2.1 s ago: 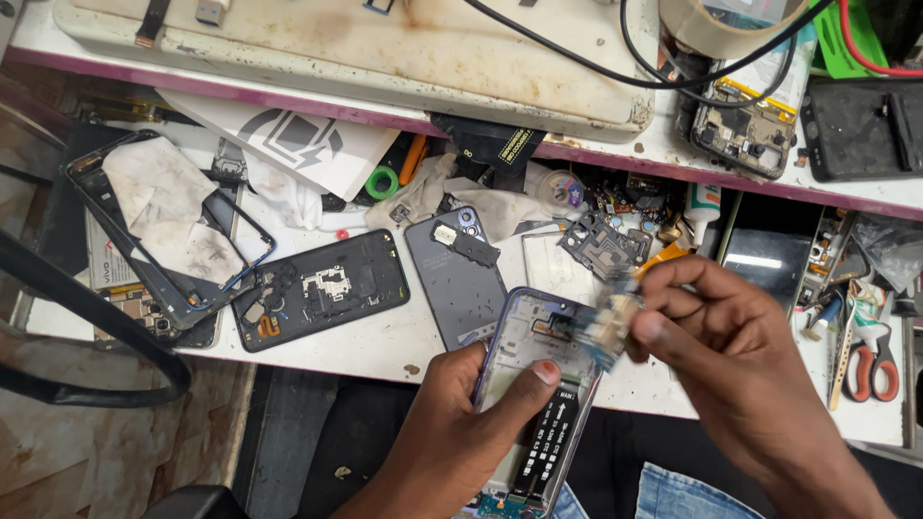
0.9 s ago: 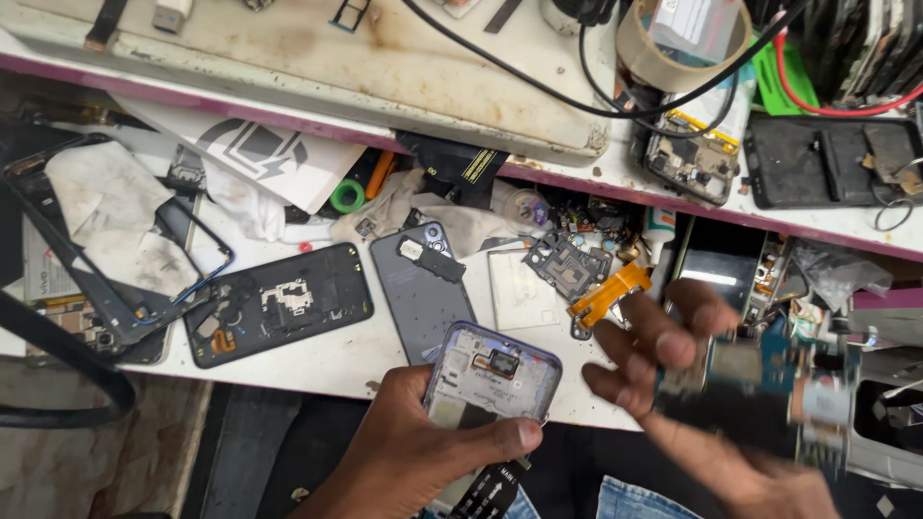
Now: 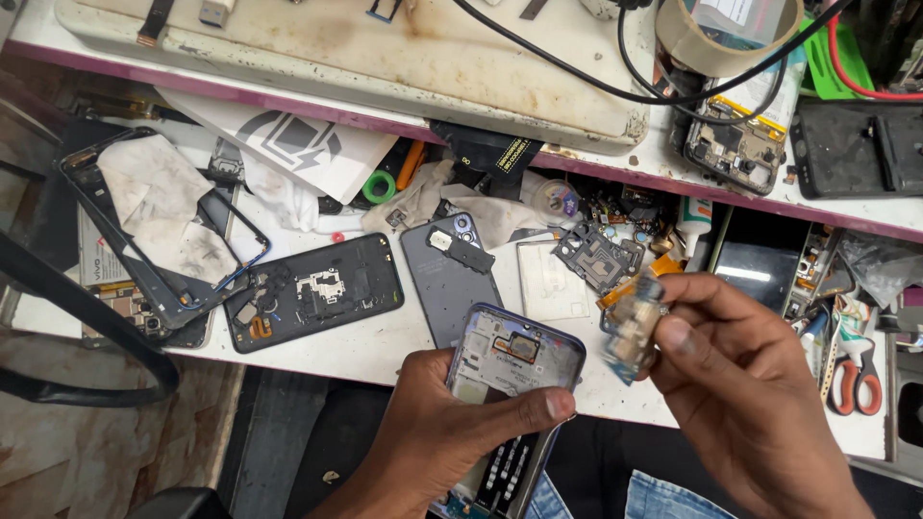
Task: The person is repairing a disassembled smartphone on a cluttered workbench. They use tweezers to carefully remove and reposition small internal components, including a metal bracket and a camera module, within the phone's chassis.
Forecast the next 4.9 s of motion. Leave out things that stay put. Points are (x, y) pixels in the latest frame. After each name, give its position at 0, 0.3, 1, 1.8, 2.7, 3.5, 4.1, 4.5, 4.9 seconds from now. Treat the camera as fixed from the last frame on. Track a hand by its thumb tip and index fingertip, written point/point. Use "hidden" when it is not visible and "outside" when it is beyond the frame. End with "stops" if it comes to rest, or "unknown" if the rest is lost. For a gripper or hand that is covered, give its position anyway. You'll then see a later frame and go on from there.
purple phone chassis: (505, 415) (507, 418) (503, 413) (505, 412) (526, 414) (554, 430) (562, 419) (563, 415) (554, 425)
blue phone motherboard: (632, 329) (560, 339) (525, 362) (521, 361) (538, 355) (569, 390) (577, 398) (575, 399) (566, 396)
left hand: (557, 407)/(548, 381) (568, 434)/(552, 390) (564, 424)/(545, 381) (551, 425)/(529, 386) (529, 360)/(530, 375) (566, 413)/(546, 401) (567, 432)/(529, 380) (564, 439)/(542, 368) (561, 439)/(535, 367)
right hand: (674, 327)/(653, 301) (616, 361)/(613, 317) (572, 384)/(571, 348) (563, 375)/(565, 342) (577, 360)/(580, 319) (608, 373)/(591, 344) (618, 392)/(579, 359) (618, 389)/(580, 356) (599, 377)/(583, 357)

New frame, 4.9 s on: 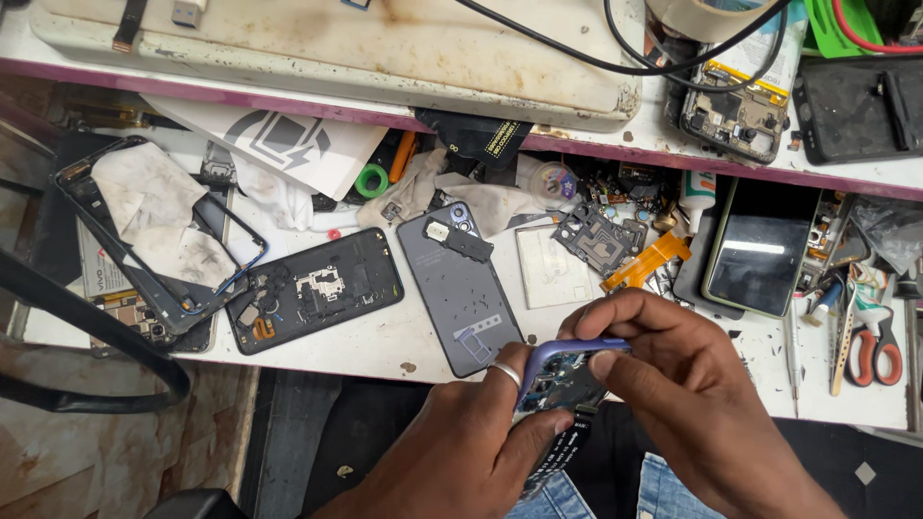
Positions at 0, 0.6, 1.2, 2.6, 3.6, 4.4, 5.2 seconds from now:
purple phone chassis: (555, 411) (551, 419) (535, 410) (535, 406) (527, 393) (528, 381) (534, 384)
blue phone motherboard: (567, 381) (563, 373) (545, 353) (546, 349) (540, 322) (544, 308) (547, 313)
left hand: (562, 424)/(535, 353) (564, 414)/(546, 354) (553, 388)/(544, 345) (535, 387)/(517, 334) (533, 372)/(526, 326) (522, 343)/(528, 334) (546, 354)/(535, 339)
right hand: (599, 359)/(582, 340) (599, 358)/(586, 331) (570, 366)/(572, 325) (543, 384)/(557, 356) (573, 377)/(566, 299) (573, 374)/(575, 288) (580, 370)/(574, 319)

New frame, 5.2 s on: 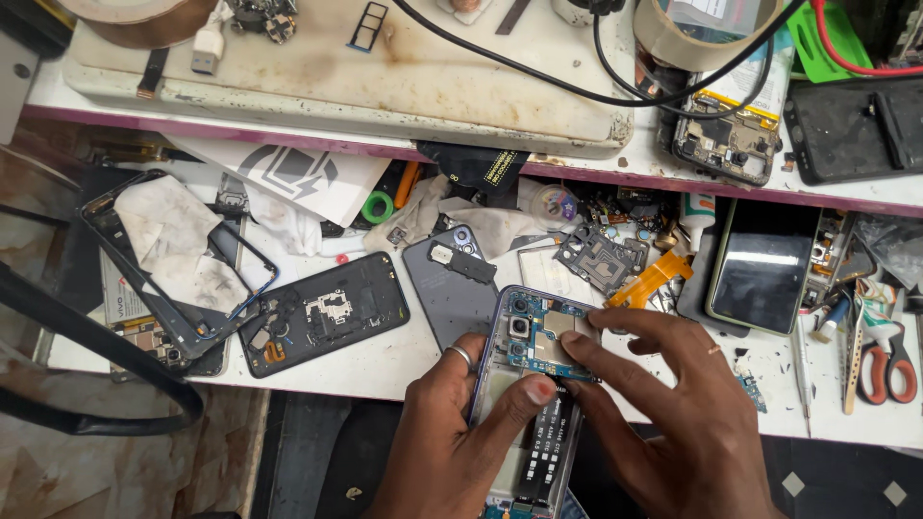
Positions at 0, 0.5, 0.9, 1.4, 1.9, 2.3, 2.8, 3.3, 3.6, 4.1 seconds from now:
blue phone motherboard: (545, 334) (542, 336) (550, 346) (556, 347) (558, 348) (558, 349) (559, 344) (562, 340) (563, 344) (553, 337)
left hand: (543, 375)/(535, 360) (534, 369)/(535, 352) (544, 381)/(534, 368) (545, 388)/(531, 359) (538, 381)/(530, 368) (539, 381)/(535, 358) (534, 368)/(536, 368) (565, 404)/(547, 363) (566, 427)/(549, 365) (554, 432)/(546, 357)
right hand: (579, 390)/(570, 340) (573, 398)/(562, 335) (575, 408)/(569, 328) (588, 411)/(560, 323) (576, 399)/(577, 326) (574, 402)/(575, 325) (570, 391)/(611, 292) (589, 395)/(604, 303) (586, 393)/(588, 309) (610, 368)/(584, 311)

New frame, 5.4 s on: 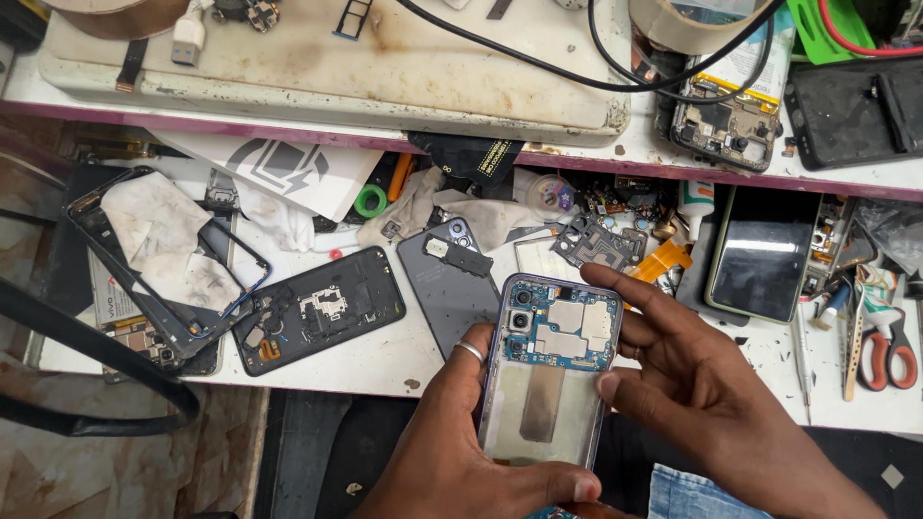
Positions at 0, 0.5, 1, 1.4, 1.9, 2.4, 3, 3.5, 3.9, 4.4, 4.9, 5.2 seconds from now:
purple phone chassis: (548, 392) (545, 392) (518, 398) (516, 415) (534, 425) (533, 422) (541, 417) (533, 406) (529, 417) (539, 426) (566, 439) (569, 444)
blue phone motherboard: (560, 326) (557, 328) (523, 332) (514, 355) (533, 370) (534, 358) (538, 354) (527, 347) (529, 352) (545, 363) (577, 388) (581, 393)
curved metal tweezers: (854, 347) (854, 347) (854, 347) (854, 347) (876, 357) (816, 391) (675, 401) (661, 394) (658, 409) (683, 412) (663, 381) (662, 384)
left hand: (592, 477)/(543, 327) (571, 442)/(534, 347) (580, 446)/(533, 334) (549, 463)/(553, 379) (543, 444)/(577, 375) (570, 489)/(571, 374) (582, 497)/(572, 358) (581, 478)/(579, 379) (541, 374)/(574, 380) (558, 389)/(578, 376) (577, 418)/(595, 393) (576, 421)/(598, 397)
right hand: (601, 388)/(587, 279) (614, 384)/(592, 281) (733, 338)/(731, 334) (905, 343)/(899, 340) (839, 342)/(866, 363) (788, 412)/(787, 366) (689, 426)/(678, 396) (674, 432)/(668, 386) (663, 428)/(670, 389) (663, 416)/(681, 396) (662, 396)/(658, 355) (660, 401)/(651, 359)

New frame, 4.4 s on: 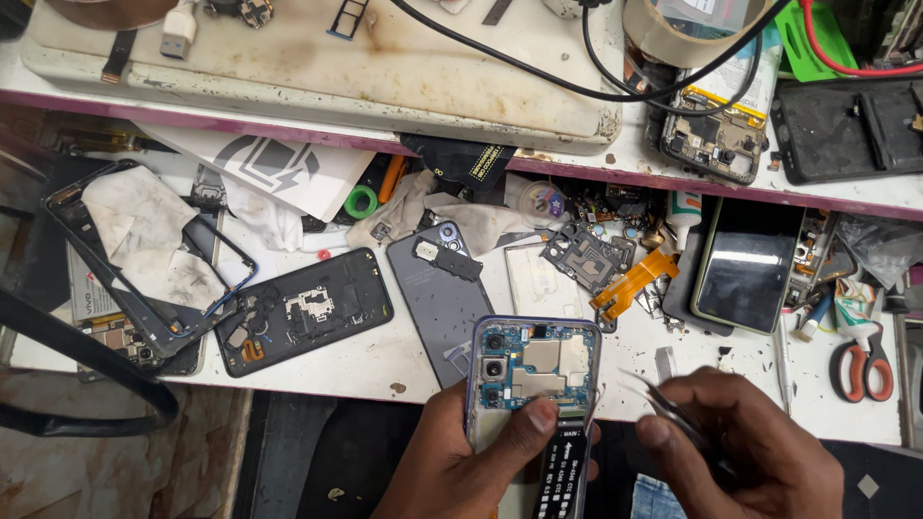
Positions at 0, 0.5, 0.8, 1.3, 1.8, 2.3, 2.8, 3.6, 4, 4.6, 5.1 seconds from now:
purple phone chassis: (529, 430) (556, 443) (559, 448) (564, 453) (566, 458) (579, 474) (586, 476) (575, 469) (578, 466) (584, 466) (586, 469)
blue phone motherboard: (535, 366) (566, 391) (571, 397) (576, 405) (580, 412) (596, 440) (604, 442) (589, 433) (592, 429) (600, 432) (600, 435)
curved metal tweezers: (675, 415) (652, 383) (649, 386) (648, 386) (659, 387) (695, 404) (675, 390) (686, 390) (691, 393) (692, 394) (680, 399)
left hand: (548, 393)/(568, 380) (567, 422)/(584, 397) (566, 425)/(587, 401) (574, 440)/(594, 405) (575, 436)/(593, 403) (588, 467)/(599, 431) (582, 448)/(605, 445) (590, 462)/(599, 423) (590, 456)/(599, 416) (592, 465)/(594, 418) (593, 468)/(594, 422)
right hand: (651, 421)/(668, 400) (650, 401)/(647, 360) (648, 405)/(640, 363) (653, 401)/(647, 369) (664, 402)/(656, 375) (629, 437)/(633, 405) (621, 424)/(635, 423) (625, 433)/(614, 422) (634, 426)/(615, 414) (685, 414)/(671, 379) (673, 428)/(661, 385)

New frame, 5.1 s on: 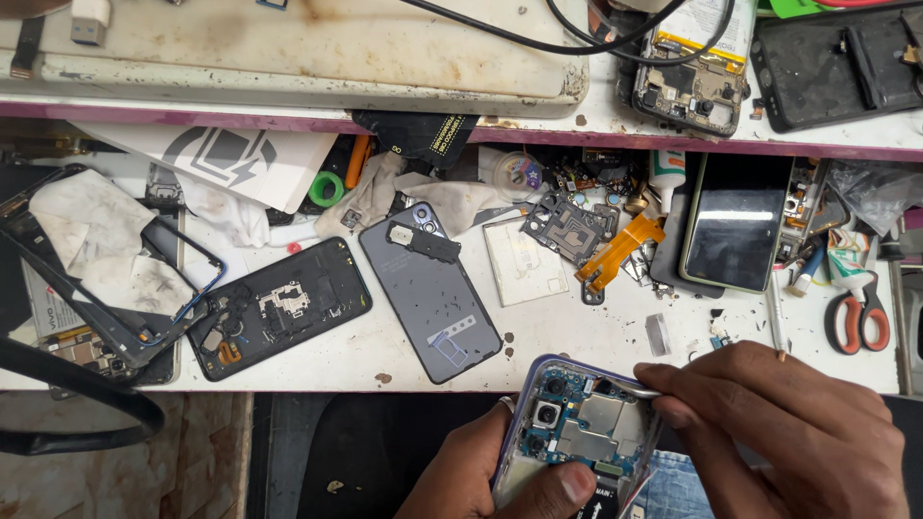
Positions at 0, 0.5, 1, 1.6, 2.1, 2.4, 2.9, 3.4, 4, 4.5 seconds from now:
purple phone chassis: (574, 456) (575, 455) (579, 462) (576, 458) (573, 466) (573, 468) (557, 441) (555, 444) (568, 462) (564, 459)
blue phone motherboard: (587, 420) (589, 419) (596, 429) (594, 426) (590, 436) (587, 444) (567, 395) (566, 400) (591, 441) (578, 433)
curved metal tweezers: (646, 391) (652, 391) (647, 398) (652, 393) (675, 394) (681, 396) (721, 370) (680, 381) (642, 400) (639, 438)
left hand: (577, 458)/(584, 404) (572, 455)/(581, 397) (584, 466)/(584, 414) (579, 455)/(586, 426) (583, 476)/(595, 435) (572, 451)/(595, 434) (492, 363)/(592, 394) (502, 383)/(557, 399) (517, 393)/(592, 410) (520, 396)/(568, 423)
right hand: (663, 406)/(648, 362) (670, 401)/(656, 361) (662, 404)/(651, 359) (667, 394)/(657, 366) (635, 434)/(630, 405) (630, 447)/(637, 421) (700, 376)/(701, 341) (668, 409)/(635, 358) (668, 420)/(647, 373) (620, 447)/(632, 386)

